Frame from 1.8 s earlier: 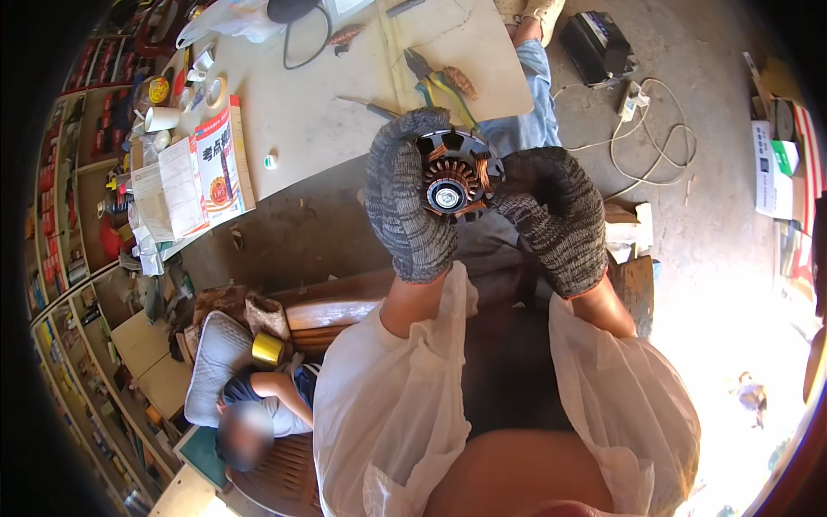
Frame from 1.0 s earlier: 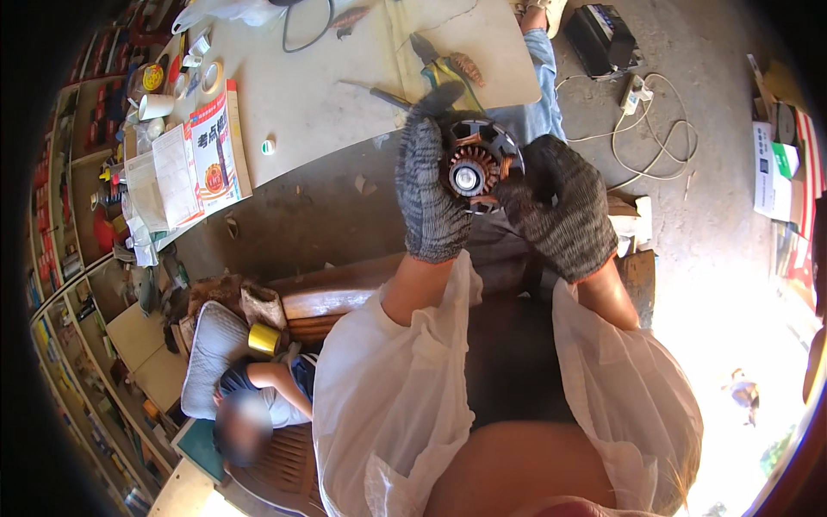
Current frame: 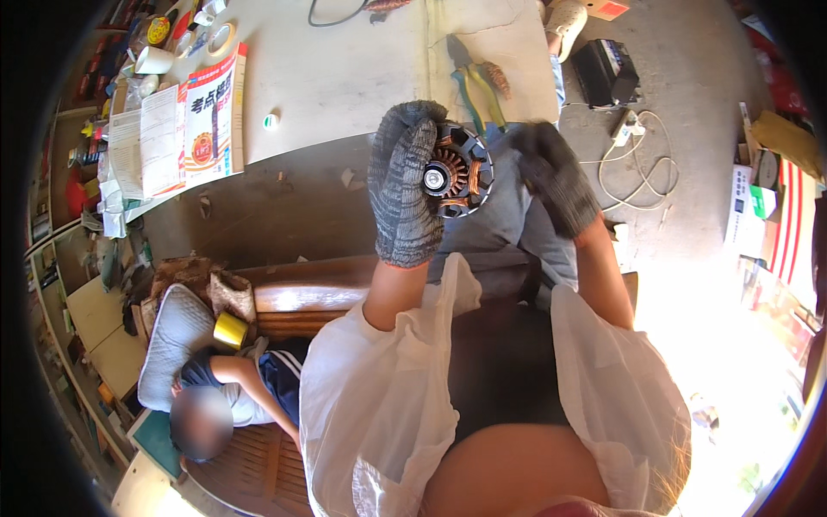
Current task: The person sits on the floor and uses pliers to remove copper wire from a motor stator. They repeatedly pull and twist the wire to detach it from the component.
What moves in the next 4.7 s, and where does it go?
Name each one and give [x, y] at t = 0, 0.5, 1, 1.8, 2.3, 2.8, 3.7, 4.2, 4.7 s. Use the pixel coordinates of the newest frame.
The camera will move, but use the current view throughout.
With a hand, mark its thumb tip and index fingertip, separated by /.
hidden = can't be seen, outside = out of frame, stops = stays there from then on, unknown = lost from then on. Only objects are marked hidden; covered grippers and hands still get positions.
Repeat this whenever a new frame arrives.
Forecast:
round motor stator with copper windings: [455, 171] [531, 149] [548, 152] hidden hidden hidden [558, 125] [505, 138] [546, 165]
black-handled screwdriver: [507, 134] [596, 212] [594, 209] [576, 211] [574, 207] [577, 208] [570, 171] [488, 97] [420, 52]
left hand: [424, 130]/[429, 116] [505, 111]/[496, 96] [520, 116]/[503, 90] unknown
right hand: [521, 152]/[518, 144] [592, 227]/[584, 212] [586, 231]/[585, 219] [565, 237]/[564, 214] [563, 223]/[548, 216] [544, 231]/[556, 219] [572, 193]/[551, 195] [473, 135]/[477, 107] [552, 147]/[583, 96]

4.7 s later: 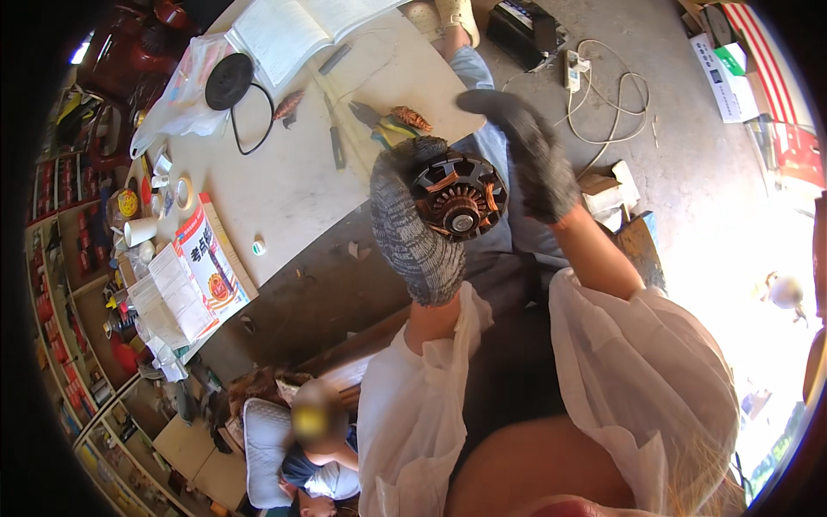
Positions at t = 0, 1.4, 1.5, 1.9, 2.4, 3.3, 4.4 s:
round motor stator with copper windings: [460, 198] [543, 229] [550, 236] [546, 226] [526, 215] [518, 162] [533, 170]
left hand: [368, 183]/[408, 146] [508, 169]/[524, 133] [539, 177]/[542, 138] [547, 177]/[547, 135] [495, 144]/[518, 127] [547, 194]/[496, 129] [561, 197]/[540, 150]
right hand: [477, 162]/[476, 101] [578, 161]/[571, 135] [574, 153]/[566, 128] [569, 155]/[556, 132] [566, 183]/[556, 153] [585, 155]/[586, 115] [617, 155]/[594, 155]

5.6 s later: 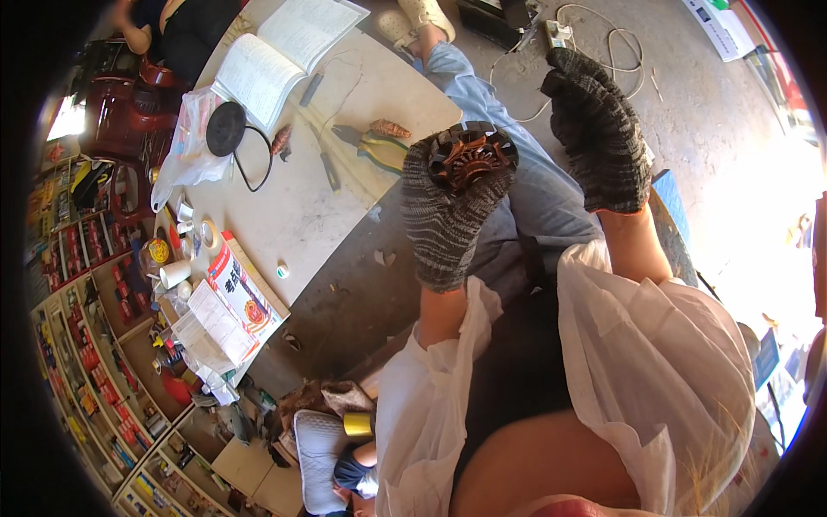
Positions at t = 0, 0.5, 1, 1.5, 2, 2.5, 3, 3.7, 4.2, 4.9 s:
round motor stator with copper windings: [472, 155] [473, 161] [475, 161] [472, 166] [471, 160] [477, 172] [472, 166] [466, 162] [438, 175] [414, 173]
thin strand of copper wire: [548, 70] [529, 96] [541, 102] [536, 101] [563, 87] hidden hidden hidden hidden hidden
left hand: [490, 168]/[464, 131] [501, 187]/[460, 142] [513, 189]/[464, 139] [479, 165]/[461, 137] [515, 186]/[451, 132] [522, 194]/[450, 120] [502, 182]/[425, 119] [477, 168]/[431, 131] [481, 198]/[407, 130] [428, 183]/[401, 155]
right hand: [569, 99]/[547, 73] [547, 114]/[527, 103] [537, 136]/[528, 113] [530, 130]/[521, 122] [590, 93]/[573, 80] [518, 163]/[495, 150] [510, 166]/[499, 143] [517, 202]/[499, 180] [543, 155]/[534, 119] [547, 133]/[515, 131]

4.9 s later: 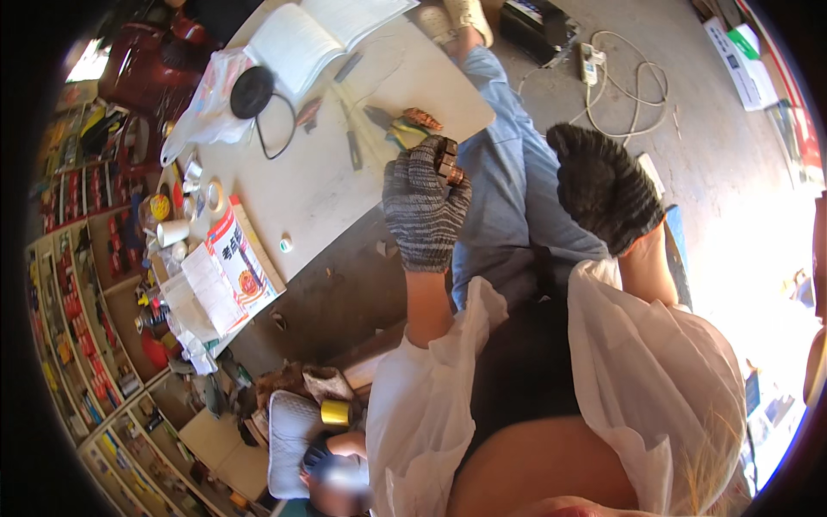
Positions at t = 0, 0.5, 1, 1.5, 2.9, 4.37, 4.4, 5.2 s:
round motor stator with copper windings: [446, 163] [406, 218] [425, 213] [461, 219] [464, 209] [381, 156] [381, 156] [376, 164]
left hand: [456, 176]/[437, 142] [425, 226]/[414, 203] [446, 226]/[427, 197] [479, 239]/[443, 166] [457, 211]/[461, 164] [374, 142]/[373, 136] [373, 142]/[371, 135] [462, 159]/[462, 142]
right hand: [584, 144]/[555, 137] [588, 77]/[573, 70] [422, 195]/[409, 179] [463, 134]/[451, 141] [497, 78]/[480, 61] [506, 115]/[491, 116] [505, 115]/[488, 119] [484, 143]/[474, 129]

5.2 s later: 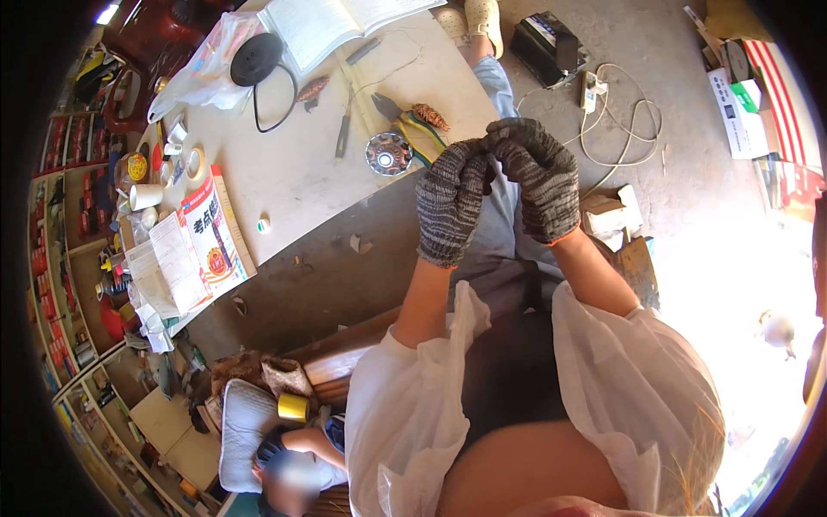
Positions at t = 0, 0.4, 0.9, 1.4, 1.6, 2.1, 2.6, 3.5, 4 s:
wound bundle of copper wire: [430, 116] [430, 116] [445, 105] [470, 120] [471, 120] [475, 115] [478, 106] [472, 125] [470, 137]
thin strand of copper wire: [488, 140] [481, 139] [471, 139] [462, 139] [463, 138] [465, 138] [466, 139] [471, 141] hidden
left hand: [477, 162]/[480, 146] [442, 170]/[443, 159] [432, 169]/[431, 153] [457, 153]/[450, 136] [461, 152]/[453, 134] [463, 155]/[457, 133] [456, 153]/[455, 134] [465, 156]/[454, 138] [474, 160]/[465, 145]
right hand: [505, 151]/[497, 135] [483, 107]/[481, 93] [452, 116]/[451, 100] [493, 139]/[474, 120] [497, 142]/[479, 118] [496, 138]/[480, 112] [499, 135]/[489, 108] [506, 134]/[483, 124] [504, 149]/[487, 146]

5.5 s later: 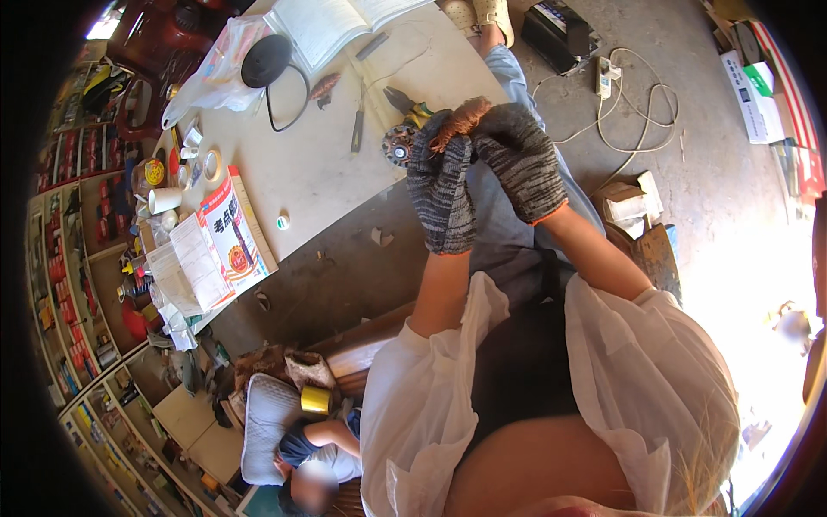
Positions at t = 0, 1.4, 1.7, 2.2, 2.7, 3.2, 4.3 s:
wound bundle of copper wire: [460, 123] [420, 146] [416, 151] [429, 153] [446, 151] [417, 170] [393, 158]
left hand: [460, 140]/[443, 115] [425, 160]/[401, 139] [428, 168]/[393, 143] [442, 168]/[414, 141] [463, 163]/[436, 138] [421, 179]/[406, 155] [401, 161]/[382, 154]
right hand: [476, 145]/[478, 125] [492, 141]/[471, 131] [462, 168]/[446, 165] [462, 172]/[450, 157] [465, 174]/[457, 154] [458, 170]/[443, 156] [426, 166]/[423, 155]

